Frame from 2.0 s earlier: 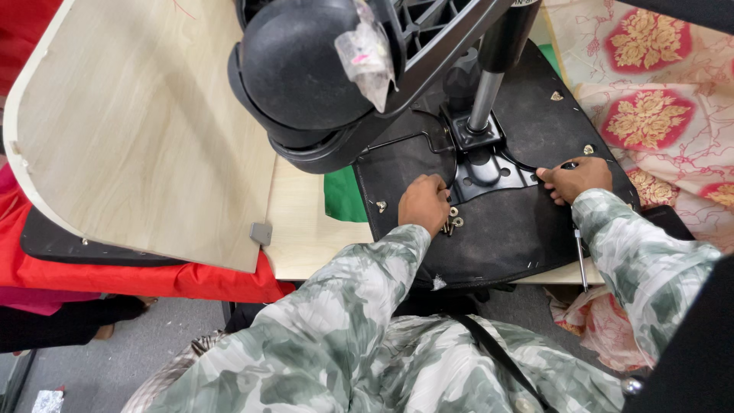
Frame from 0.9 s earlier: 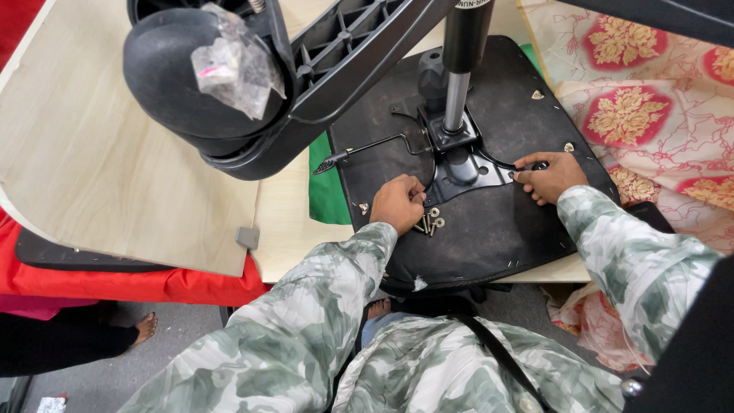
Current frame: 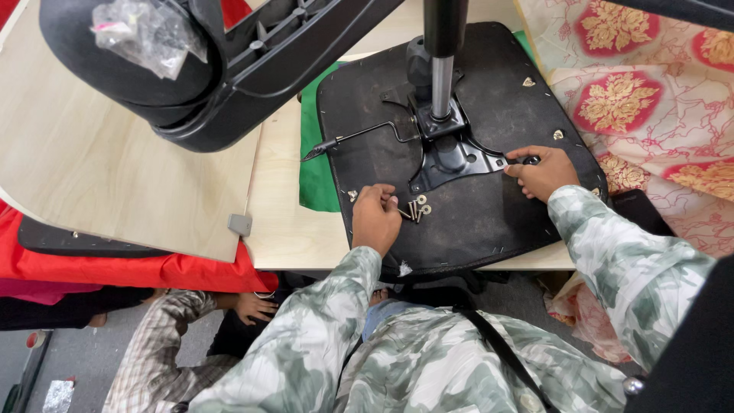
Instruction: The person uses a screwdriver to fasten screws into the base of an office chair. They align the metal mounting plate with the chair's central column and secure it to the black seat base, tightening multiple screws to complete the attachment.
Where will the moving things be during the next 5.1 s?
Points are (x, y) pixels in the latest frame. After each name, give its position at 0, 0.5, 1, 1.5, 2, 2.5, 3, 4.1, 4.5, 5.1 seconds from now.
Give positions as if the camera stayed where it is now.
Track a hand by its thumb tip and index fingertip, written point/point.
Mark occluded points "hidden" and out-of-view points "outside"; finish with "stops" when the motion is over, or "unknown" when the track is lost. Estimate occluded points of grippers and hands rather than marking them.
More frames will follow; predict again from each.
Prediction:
black-handled screwdriver: (531, 161) (532, 163) (549, 163) (519, 151) (522, 105) (509, 121) (506, 125) (499, 127) (501, 133) (496, 130)
small metal screw: hidden (415, 205) (441, 185) (478, 162) (482, 165) (481, 169) (483, 172) stops
left hand: (396, 200)/(394, 193) (420, 203)/(415, 201) (443, 174)/(440, 175) (479, 157)/(483, 149) (482, 167)/(491, 158) (490, 169)/(489, 160) (488, 173)/(489, 164) stops
right hand: (507, 171)/(507, 161) (509, 172)/(510, 163) (525, 169)/(525, 168) (527, 114)/(542, 83) (522, 81)/(551, 45) (511, 103)/(537, 72) (506, 103)/(533, 71) (528, 79)/(523, 77) (521, 75)/(505, 87) (531, 76)/(508, 84)

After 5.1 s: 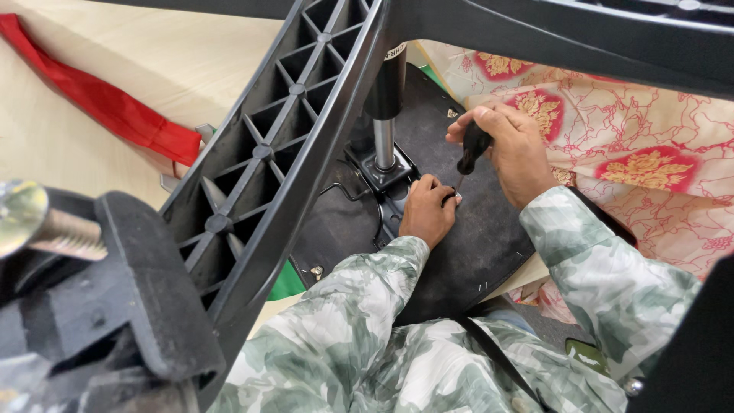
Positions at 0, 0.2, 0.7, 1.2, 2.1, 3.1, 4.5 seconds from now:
black-handled screwdriver: (467, 163) (460, 166) (468, 165) (472, 159) (468, 165) (464, 159) (483, 155)
right hand: (485, 113)/(465, 121) (462, 126)/(461, 131) (463, 121)/(452, 130) (499, 107)/(473, 109) (465, 107)/(448, 115) (455, 110)/(451, 113) (507, 91)/(492, 112)

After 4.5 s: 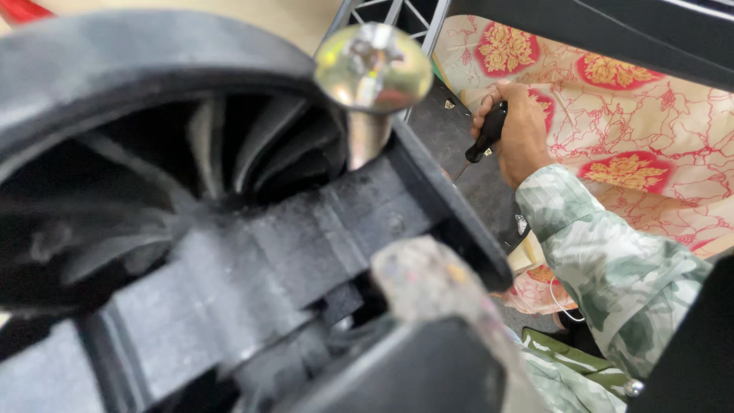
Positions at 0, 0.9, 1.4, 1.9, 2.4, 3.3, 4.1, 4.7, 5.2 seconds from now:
black-handled screwdriver: (477, 149) (464, 148) (464, 140) (466, 146) (467, 143) (467, 147) (464, 143) (466, 155) (466, 145)
left hand: (453, 194)/(451, 189) (447, 189)/(446, 182) (446, 189)/(444, 181) (445, 187)/(444, 179) stops
right hand: (505, 86)/(488, 106) (474, 95)/(461, 99) (492, 83)/(463, 90) (468, 97)/(475, 104) (476, 71)/(461, 109) (471, 96)/(454, 80) (487, 94)/(464, 102) (470, 113)/(460, 111) (497, 90)/(466, 99)

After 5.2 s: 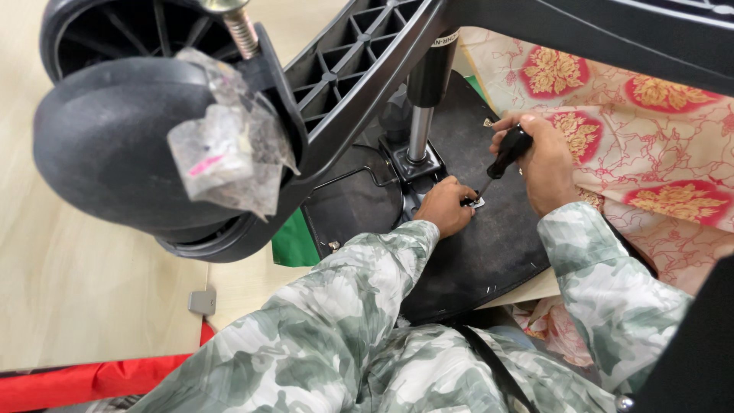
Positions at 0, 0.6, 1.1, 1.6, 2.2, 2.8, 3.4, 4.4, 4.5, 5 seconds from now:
right hand: (533, 116)/(501, 123) (497, 125)/(486, 129) (527, 103)/(501, 114) (510, 120)/(508, 130) (524, 99)/(502, 117) (488, 127)/(496, 135) (513, 112)/(499, 131) (533, 95)/(510, 126) (537, 98)/(509, 113) (490, 137)/(499, 143)

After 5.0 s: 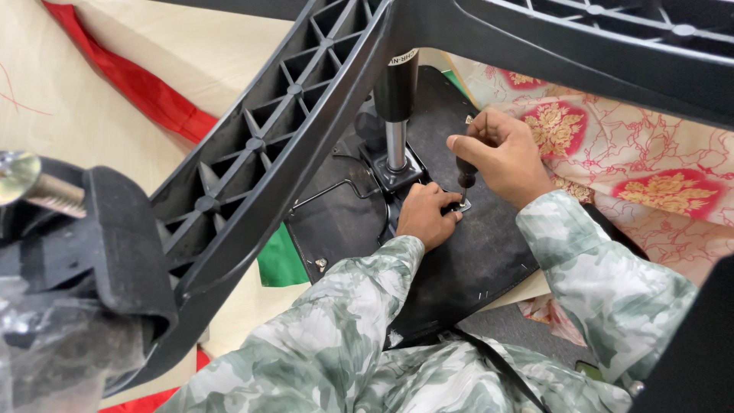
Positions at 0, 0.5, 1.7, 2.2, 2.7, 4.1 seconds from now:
black-handled screwdriver: (467, 176) (479, 166) (477, 177) (469, 175) (475, 175) (468, 176)
right hand: (457, 142)/(468, 147) (484, 100)/(473, 132) (473, 119)/(470, 148) (474, 135)/(461, 141) (464, 122)/(458, 135) (459, 115)/(459, 150)

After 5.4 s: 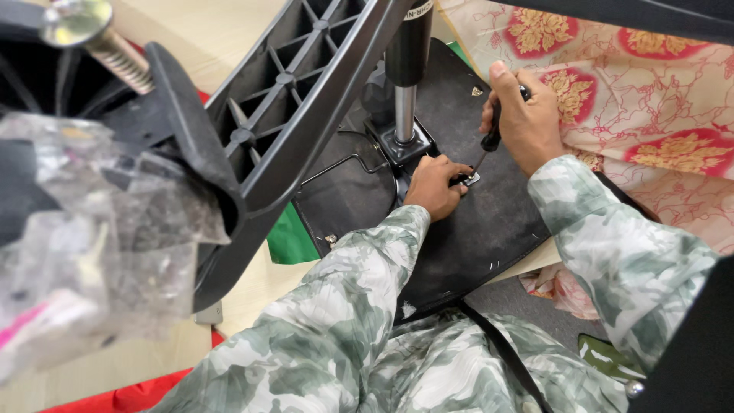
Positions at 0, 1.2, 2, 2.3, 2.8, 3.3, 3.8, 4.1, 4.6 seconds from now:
black-handled screwdriver: (492, 138) (487, 137) (481, 140) (481, 139) (469, 133) (482, 135) (480, 132) (476, 134) (485, 135)
right hand: (499, 67)/(494, 100) (498, 69)/(486, 99) (469, 95)/(468, 106) (464, 80)/(471, 109) (469, 77)/(458, 98) (486, 76)/(469, 91) (493, 72)/(470, 85) (474, 84)/(477, 96) (479, 76)/(475, 94)

